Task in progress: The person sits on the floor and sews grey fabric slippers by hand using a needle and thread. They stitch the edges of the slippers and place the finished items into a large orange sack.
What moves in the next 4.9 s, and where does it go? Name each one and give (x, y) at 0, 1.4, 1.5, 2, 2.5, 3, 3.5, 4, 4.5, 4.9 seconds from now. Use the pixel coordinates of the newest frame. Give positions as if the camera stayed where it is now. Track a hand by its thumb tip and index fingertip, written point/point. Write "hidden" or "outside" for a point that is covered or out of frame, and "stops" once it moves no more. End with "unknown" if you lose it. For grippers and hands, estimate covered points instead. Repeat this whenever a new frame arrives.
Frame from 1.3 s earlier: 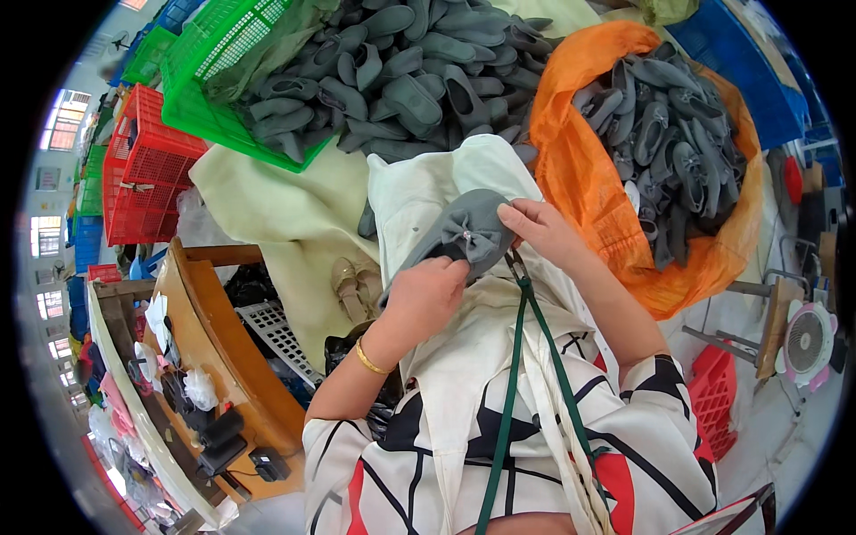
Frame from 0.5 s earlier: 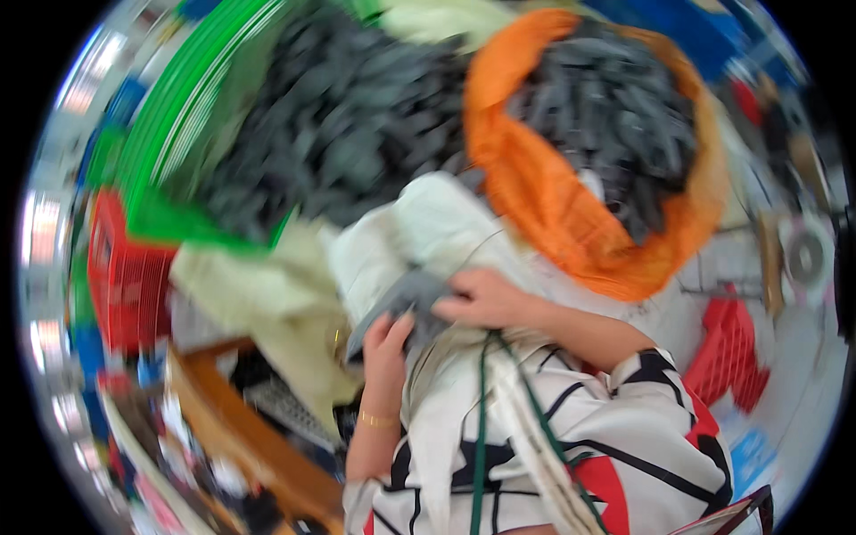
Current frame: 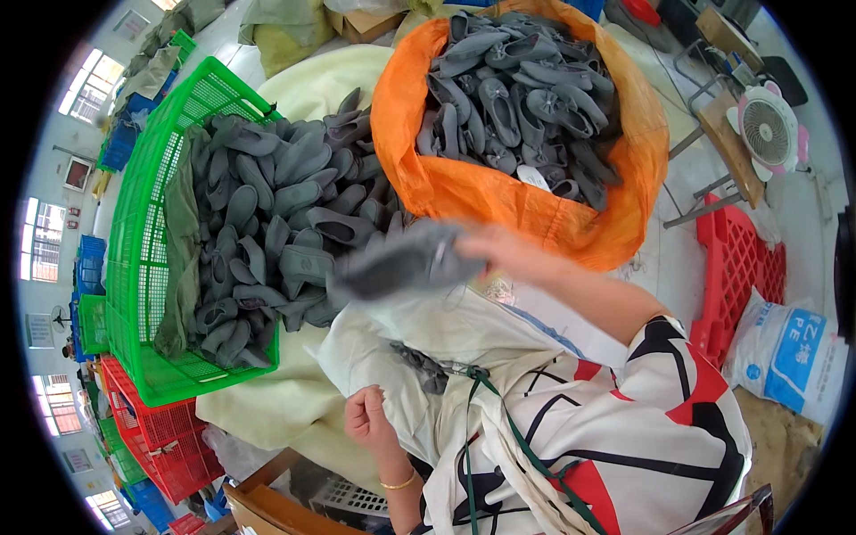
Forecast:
large orange woven sack: (515, 181) (436, 105) (444, 110) (488, 110) (488, 104) (491, 113) (479, 107) (488, 122) (508, 134) (508, 134)
left hand: (374, 394)/(377, 392) (363, 364)/(357, 360) (364, 361)/(356, 357) (382, 174)/(374, 176) (387, 123)/(380, 134) (440, 165)/(428, 174) (446, 165)/(437, 169) (421, 187)/(413, 189) (377, 257)/(372, 256) (358, 285)/(353, 287)
right hand: (462, 242)/(454, 252) (339, 85)/(345, 85) (364, 124)/(371, 123) (406, 178)/(410, 175) (392, 181)/(395, 179) (451, 83)/(442, 96) (467, 46)/(480, 54) (471, 86)/(476, 97) (539, 156)/(540, 163) (537, 135)/(540, 144)

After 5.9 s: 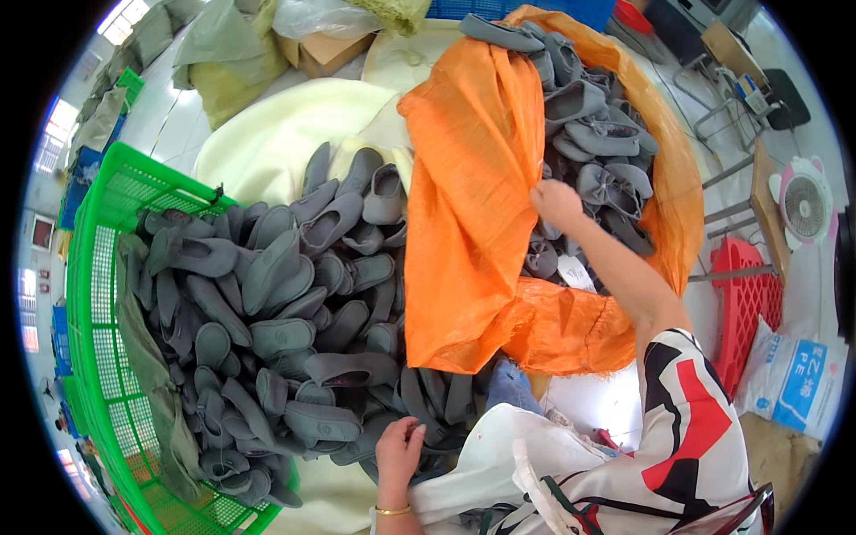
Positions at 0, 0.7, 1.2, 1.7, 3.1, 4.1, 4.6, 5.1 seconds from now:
large orange woven sack: (522, 214) (520, 219) (508, 231) (493, 232) (478, 216) (509, 197) (518, 199) (510, 179)
grey fabric slipper: (500, 33) (500, 33) (513, 77) (510, 95) hidden hidden hidden hidden
left hand: (420, 428)/(414, 422) (529, 261)/(513, 258) (505, 264)/(501, 266) (481, 255)/(473, 259) (477, 330)/(467, 326) (430, 319)/(419, 323) (426, 319)/(416, 323) (482, 220)/(466, 191)
right hand: (534, 191)/(542, 198) (513, 320)/(521, 322) (538, 89)/(545, 89) (538, 129)/(548, 124) (493, 90)/(481, 92) (554, 191)/(561, 195) (497, 288)/(505, 282) (503, 189)/(504, 191)

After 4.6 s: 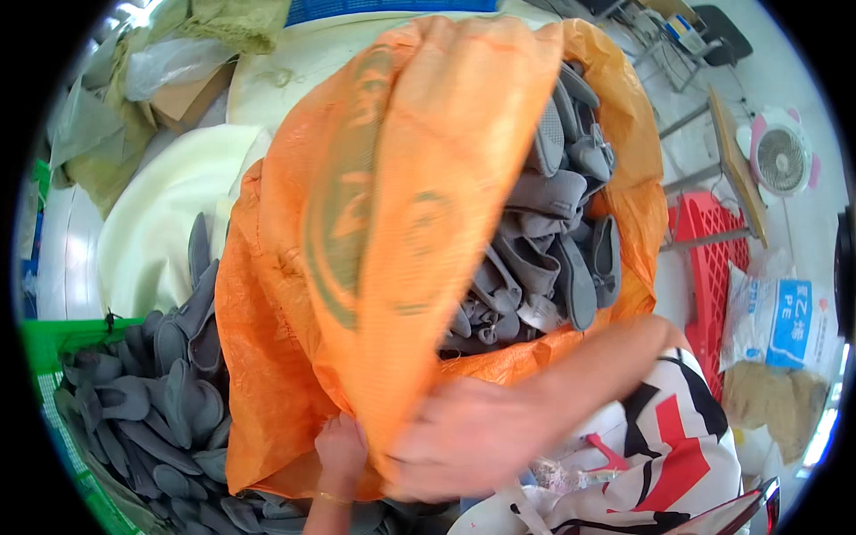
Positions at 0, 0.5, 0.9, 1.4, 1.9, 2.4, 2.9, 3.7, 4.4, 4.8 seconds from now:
large orange woven sack: (428, 247) (404, 247) (410, 253) (385, 279) (403, 258) (364, 295) (337, 310) (297, 334) (280, 321) (280, 321)
left hand: (360, 418)/(351, 424) (375, 330)/(337, 302) (431, 332)/(406, 273) (199, 291)/(209, 249) (203, 261)/(217, 249) (406, 450)/(397, 424) (320, 423)/(317, 391) (154, 359)/(141, 327) (364, 471)/(360, 456) (321, 488)/(331, 486)
right hand: (418, 459)/(427, 448) (375, 344)/(381, 335) (392, 293)/(419, 300) (446, 135)/(425, 162) outside (482, 113)/(478, 100) (408, 391)/(378, 386) (357, 229)/(348, 224) (382, 496)/(388, 482) (383, 447)/(370, 430)

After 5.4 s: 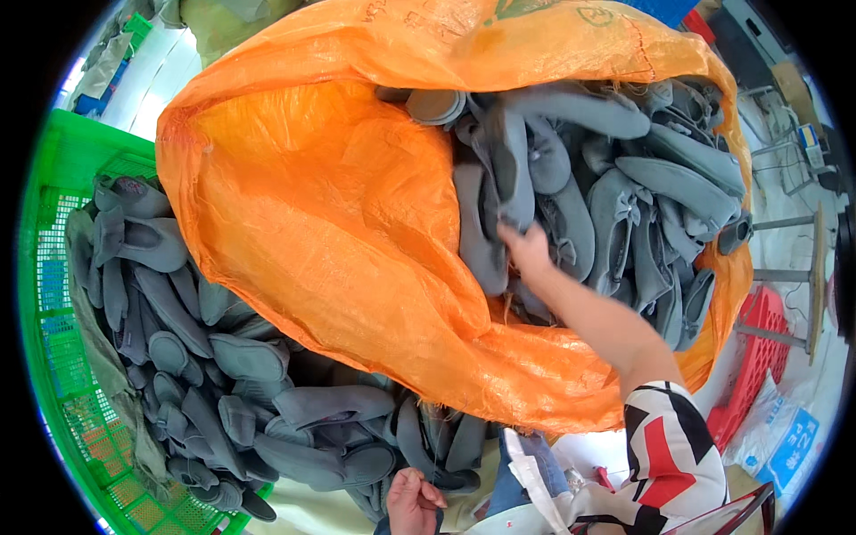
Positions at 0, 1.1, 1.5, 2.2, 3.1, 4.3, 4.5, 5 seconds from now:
large orange woven sack: (428, 227) (428, 227) (428, 227) (428, 227) (472, 208) (469, 187) (472, 189) (459, 204)
grey slipper with bow: (508, 167) (515, 139) stops
pair of grey slippers: (685, 174) (685, 174) (685, 174) (669, 173) (607, 95) (519, 74) (483, 62) (464, 61)
left hand: (408, 473)/(419, 475) (410, 473)/(414, 485) (409, 479)/(417, 485) (421, 474)/(429, 476) (449, 357)/(448, 348) (457, 359)/(455, 354) (460, 357)/(458, 351) (465, 354)/(462, 348)
right hand: (499, 221)/(512, 223) (538, 9)/(554, 9) (646, 203)/(644, 194) (696, 232)/(710, 176) (607, 87)/(602, 96) (543, 75)/(534, 80) (504, 51)/(506, 51) (479, 53)/(483, 60)

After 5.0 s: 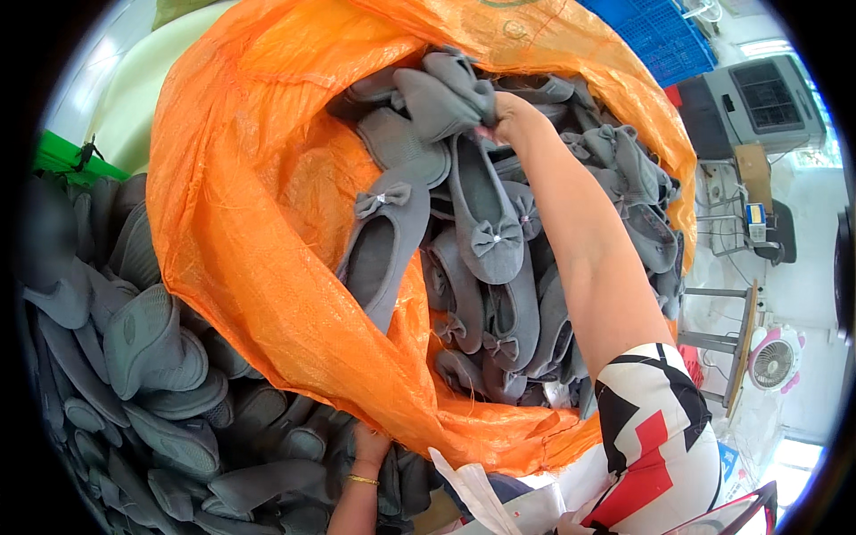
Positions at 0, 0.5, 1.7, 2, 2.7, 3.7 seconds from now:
large orange woven sack: (388, 241) (386, 245) (404, 253) (446, 232) stops
pair of grey slippers: (444, 94) (479, 63) (479, 63) (479, 63) hidden hidden
grey fabric slipper: hidden (609, 19) (551, 88) hidden hidden hidden
left hand: (394, 416)/(389, 409) (401, 418)/(392, 404) (388, 427)/(387, 418) (374, 513)/(350, 485) outside outside
right hand: (464, 89)/(466, 98) (617, 13)/(618, 15) (576, 73)/(571, 74) (543, 341)/(525, 337) outside outside

